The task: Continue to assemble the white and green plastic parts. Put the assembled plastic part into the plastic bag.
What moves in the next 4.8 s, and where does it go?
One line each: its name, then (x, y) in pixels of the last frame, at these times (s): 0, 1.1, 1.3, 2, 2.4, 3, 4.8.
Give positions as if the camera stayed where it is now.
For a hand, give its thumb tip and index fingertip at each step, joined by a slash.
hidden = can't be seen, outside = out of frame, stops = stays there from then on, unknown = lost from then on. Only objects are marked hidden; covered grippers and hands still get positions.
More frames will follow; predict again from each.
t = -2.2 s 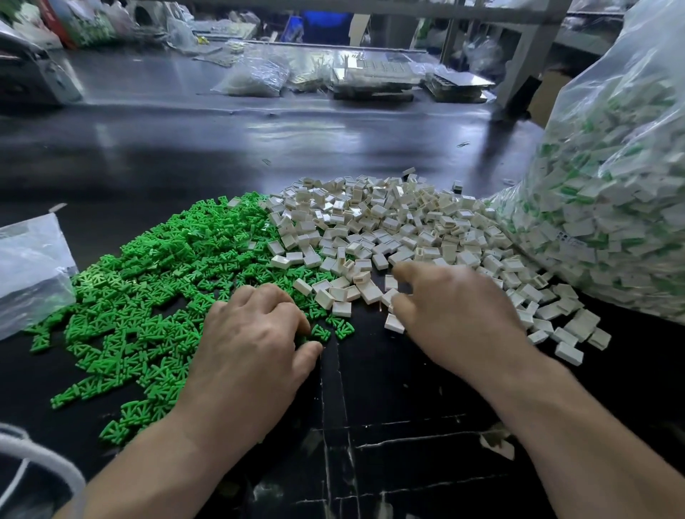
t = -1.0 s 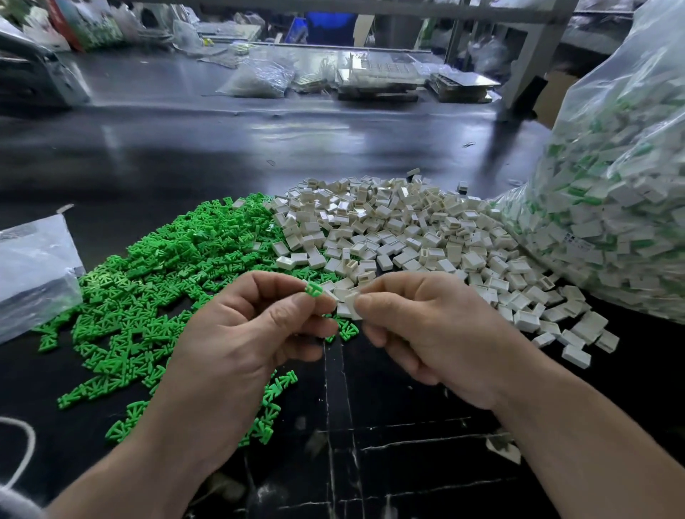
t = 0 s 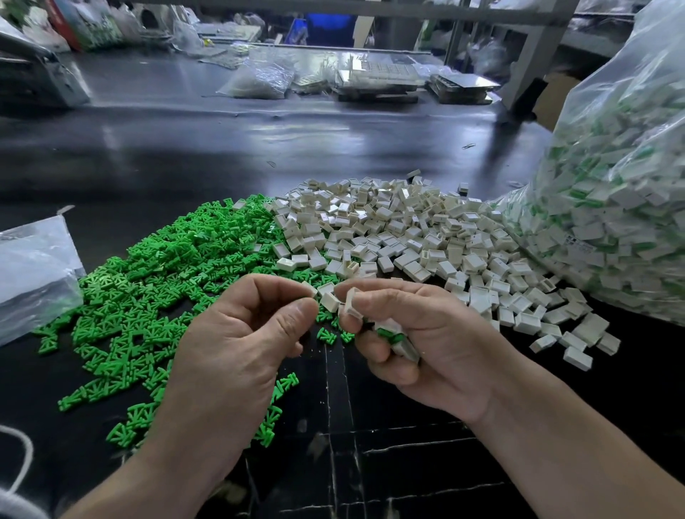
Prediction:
small green plastic clip: (317, 299) (328, 312) (327, 314) (323, 333) hidden hidden hidden
small white plastic housing: (352, 304) (338, 311) (336, 314) (331, 332) (331, 327) (330, 321) hidden
bunch of assembled white and green parts: (396, 339) (377, 351) (379, 354) (383, 370) (384, 360) (376, 362) hidden
left hand: (312, 312)/(313, 296) (320, 314)/(323, 303) (329, 314)/(338, 290) (332, 328)/(353, 316) (338, 319)/(355, 302) (332, 314)/(351, 303) unknown
right hand: (346, 313)/(329, 298) (337, 308)/(330, 331) (335, 317)/(322, 327) (332, 326)/(315, 344) (338, 314)/(309, 324) (329, 316)/(324, 353) unknown

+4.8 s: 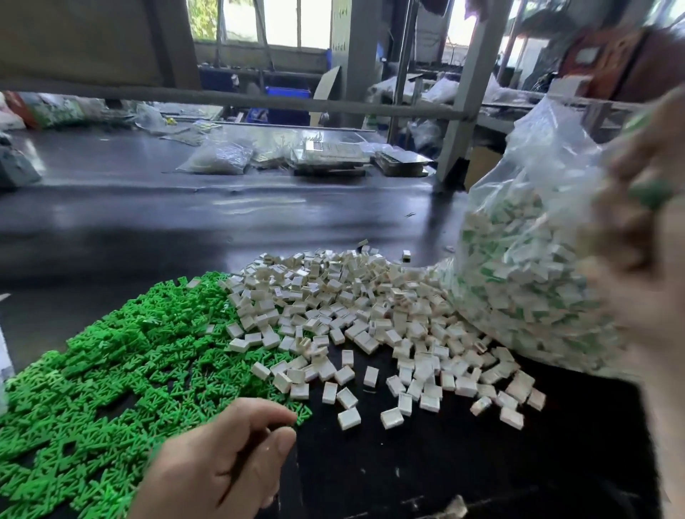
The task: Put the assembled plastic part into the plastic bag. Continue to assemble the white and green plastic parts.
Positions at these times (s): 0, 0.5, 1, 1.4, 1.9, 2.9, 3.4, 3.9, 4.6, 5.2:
small green plastic clip: hidden hidden hidden hidden hidden hidden hidden (283, 383) (281, 402) (279, 411)
small white plastic housing: hidden hidden hidden hidden hidden (288, 414) (304, 377) (296, 385) (293, 396) (288, 408)

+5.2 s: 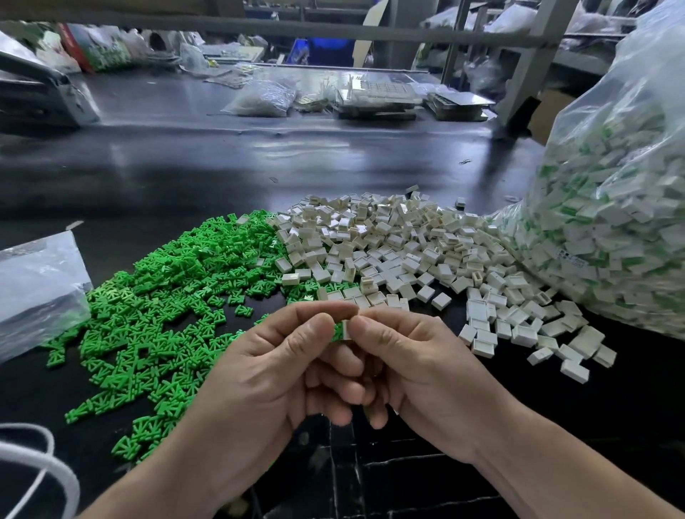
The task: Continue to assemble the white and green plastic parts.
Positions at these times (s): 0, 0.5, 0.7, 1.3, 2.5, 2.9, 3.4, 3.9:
small green plastic clip: (337, 332) (338, 336) (337, 329) hidden (338, 328) (375, 317) hidden hidden
small white plastic housing: (346, 330) (345, 336) (343, 329) (335, 326) (346, 329) (386, 317) hidden hidden
left hand: (335, 319)/(356, 311) (341, 325)/(363, 319) (342, 324)/(361, 311) (337, 318)/(361, 300) (337, 347)/(340, 322) (343, 336)/(333, 316) (339, 383)/(319, 362) (327, 382)/(319, 364)
right hand: (348, 321)/(337, 358) (349, 330)/(320, 343) (346, 324)/(317, 337) (339, 313)/(312, 331) (344, 323)/(339, 353) (373, 316)/(365, 318) (356, 390)/(376, 362) (379, 336)/(377, 326)

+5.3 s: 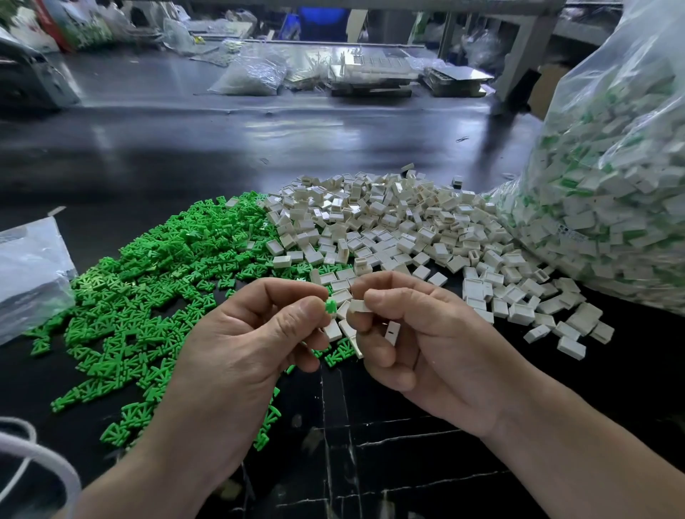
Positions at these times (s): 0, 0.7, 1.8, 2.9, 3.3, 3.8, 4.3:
small white plastic housing: (392, 333) hidden hidden hidden hidden (430, 307) hidden
small green plastic clip: (330, 306) (335, 309) (326, 316) hidden hidden (411, 289) hidden
small white plastic housing: (360, 306) (354, 314) (337, 317) hidden hidden (422, 286) hidden
left hand: (327, 315)/(324, 299) (328, 303)/(336, 306) (321, 301)/(344, 298) (338, 315)/(356, 306) (337, 313)/(352, 309) (291, 300)/(306, 301) (343, 376)/(331, 352)
right hand: (362, 307)/(351, 297) (348, 324)/(342, 325) (344, 318)/(334, 338) (340, 316)/(316, 332) (335, 313)/(313, 336) (431, 262)/(420, 267) (335, 350)/(353, 332)

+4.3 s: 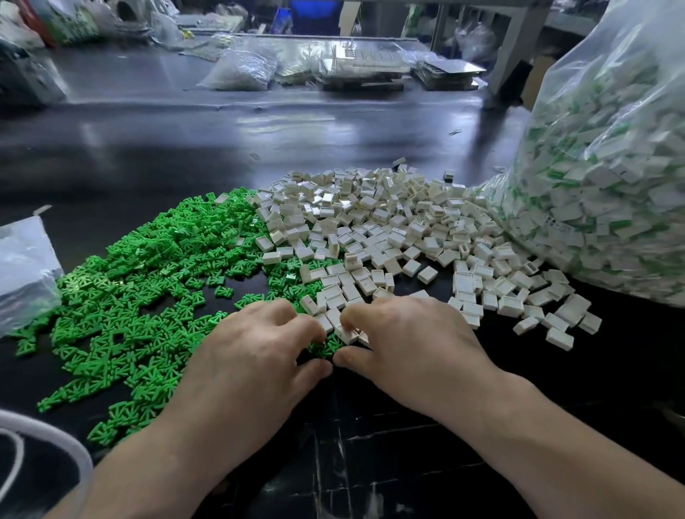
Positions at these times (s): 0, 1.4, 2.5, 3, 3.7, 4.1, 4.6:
small white plastic housing: hidden (351, 307) (325, 314) (323, 318) (324, 310) (324, 306) hidden
left hand: (332, 371)/(321, 347) (309, 322)/(323, 299) (302, 313)/(306, 312) (311, 303)/(347, 298) (328, 323)/(339, 304) (318, 303)/(347, 289) (318, 356)/(297, 344)
right hand: (324, 345)/(343, 327) (353, 311)/(320, 291) (327, 317)/(319, 324) (330, 316)/(320, 337) (327, 311)/(315, 333) (330, 302)/(311, 334) (363, 295)/(379, 311)

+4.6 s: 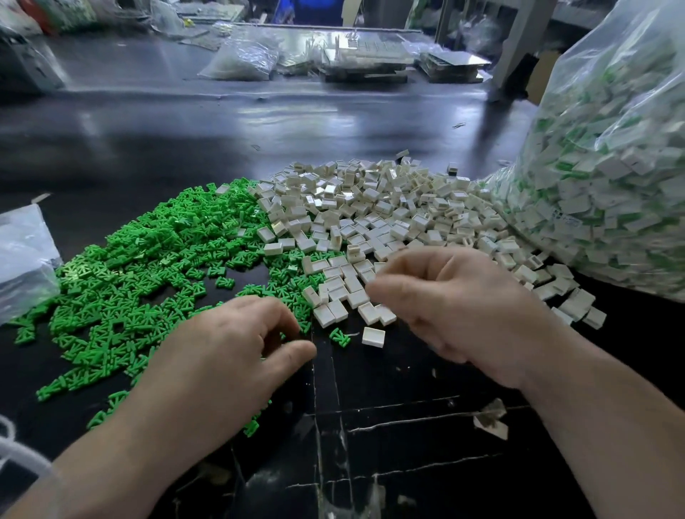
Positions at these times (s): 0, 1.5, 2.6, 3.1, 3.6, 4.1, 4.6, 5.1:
small green plastic clip: hidden (319, 296) (321, 302) (320, 315) (353, 296) (387, 275) hidden hidden
small white plastic housing: (374, 337) (329, 311) (330, 304) (325, 315) (362, 297) (401, 277) hidden hidden
small green plastic clip: (339, 337) (339, 337) (339, 337) (339, 337) (339, 337) (339, 337) (344, 341) (333, 358)
left hand: (321, 348)/(299, 336) (307, 306)/(313, 301) (307, 301)/(317, 303) (323, 303)/(343, 297) (328, 309)/(339, 304) (309, 285)/(332, 278) (340, 369)/(346, 342) (328, 375)/(336, 359)
right hand: (367, 286)/(383, 303) (334, 317)/(322, 313) (339, 301)/(324, 310) (326, 308)/(321, 334) (327, 307)/(323, 334) (386, 277)/(387, 297) (346, 330)/(355, 302) (367, 316)/(353, 305)

